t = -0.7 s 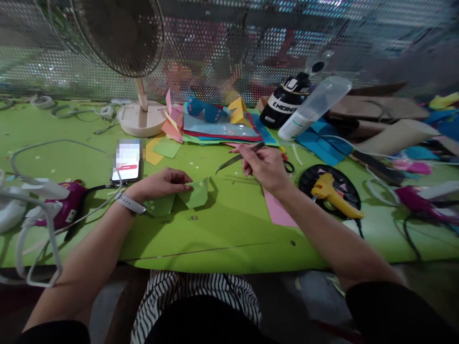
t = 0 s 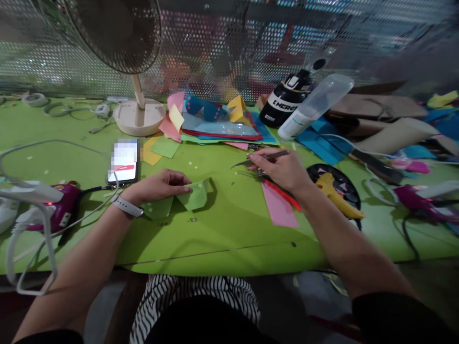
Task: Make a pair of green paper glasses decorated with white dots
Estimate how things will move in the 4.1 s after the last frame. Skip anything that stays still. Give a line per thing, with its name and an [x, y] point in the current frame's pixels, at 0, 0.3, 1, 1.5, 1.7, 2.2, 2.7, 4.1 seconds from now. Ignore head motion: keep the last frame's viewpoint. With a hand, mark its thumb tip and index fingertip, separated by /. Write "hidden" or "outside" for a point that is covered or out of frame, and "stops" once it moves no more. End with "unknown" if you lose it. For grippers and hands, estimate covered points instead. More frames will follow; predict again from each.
metal tweezers: [260, 159] [267, 168] [265, 171] [268, 169] [265, 171] [269, 170] [247, 192] [243, 182]
small white dot: hidden [236, 172] [236, 172] [236, 172] [236, 172] [233, 171] [206, 190] [204, 192]
right hand: [249, 157]/[247, 161] [257, 165]/[254, 167] [254, 171]/[251, 171] [255, 168]/[254, 169] [254, 171]/[252, 169] [256, 167]/[258, 167] [230, 194]/[228, 191] [238, 180]/[242, 178]

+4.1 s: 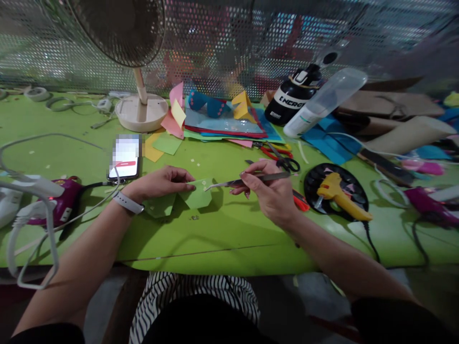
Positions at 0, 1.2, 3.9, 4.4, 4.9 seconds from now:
yellow hot glue gun: [339, 194] [339, 194] [243, 193] stops
metal tweezers: [247, 180] [247, 178] [238, 176] stops
right hand: [241, 177]/[246, 176] [241, 173]/[247, 171] [231, 207]/[226, 196] [227, 209]/[225, 201] [227, 209]/[226, 200]

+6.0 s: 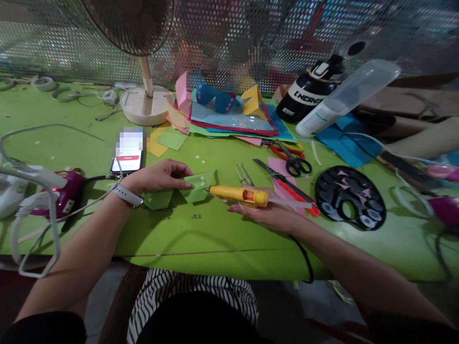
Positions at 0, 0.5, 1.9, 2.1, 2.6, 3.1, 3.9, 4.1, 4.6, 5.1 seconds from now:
yellow hot glue gun: [244, 195] [244, 196] [366, 188] [354, 190] [357, 197] stops
metal tweezers: [245, 176] [245, 176] [245, 176] [245, 176] [245, 176] [259, 172] [240, 145] [233, 152] [229, 156] [230, 156]
right hand: [228, 208]/[227, 202] [229, 207]/[229, 205] [343, 191]/[367, 196] [350, 198]/[363, 199] [250, 192]/[243, 174] [248, 175]/[246, 167] [232, 145]/[228, 147] [221, 155]/[218, 155] [218, 159]/[215, 159] [219, 157]/[216, 160]

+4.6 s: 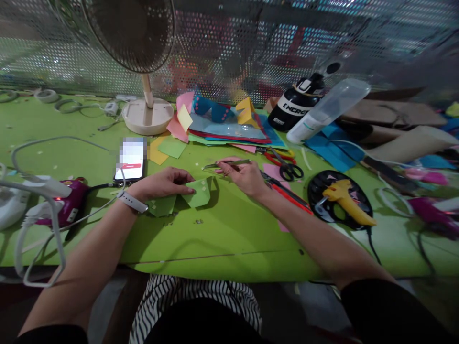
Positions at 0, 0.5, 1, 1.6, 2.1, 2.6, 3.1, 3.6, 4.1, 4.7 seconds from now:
metal tweezers: [228, 163] [229, 163] [228, 162] [229, 165] [230, 163] [256, 196] [252, 197] [250, 197] stops
small white dot: [203, 169] [203, 169] [203, 169] [203, 169] [203, 167] [213, 192] [212, 193] stops
right hand: [218, 166]/[215, 166] [219, 164]/[215, 167] [219, 164]/[215, 165] [220, 166]/[215, 167] [222, 163]/[219, 164] [243, 201]/[233, 195] [238, 200]/[228, 195] [237, 201]/[226, 197] [237, 202]/[227, 196] [234, 201]/[224, 198]

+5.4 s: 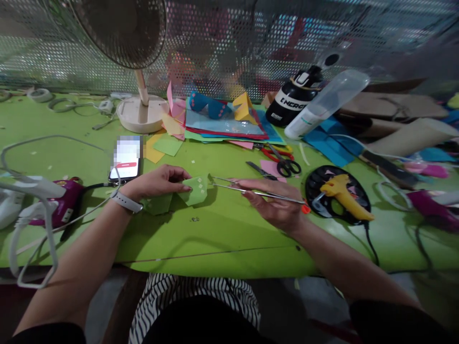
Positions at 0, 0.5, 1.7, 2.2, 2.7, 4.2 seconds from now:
green paper glasses: [189, 193] [194, 189] [226, 167] [212, 180] [210, 185] [219, 162]
metal tweezers: [258, 193] [233, 194] stops
left hand: [190, 191]/[191, 187] [194, 189]/[201, 170] [233, 170]/[242, 149] [214, 186]/[221, 163] [212, 186]/[218, 162] [192, 155]/[185, 162]
right hand: [241, 194]/[231, 185] [237, 190]/[226, 180] [249, 158]/[240, 171] [233, 174]/[227, 187] [221, 189]/[222, 192] [253, 156]/[252, 168]

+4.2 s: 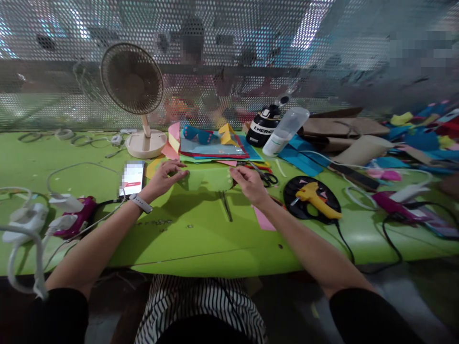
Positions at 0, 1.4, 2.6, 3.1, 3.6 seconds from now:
green paper glasses: [208, 177] [208, 165] [205, 137] [217, 125] [213, 128]
left hand: [187, 173]/[182, 178] [177, 166]/[182, 160] [205, 205]/[208, 207] stops
right hand: [230, 170]/[234, 181] [236, 164]/[237, 174] [223, 135]/[228, 137] [233, 126]/[237, 129] [221, 136]/[223, 132]

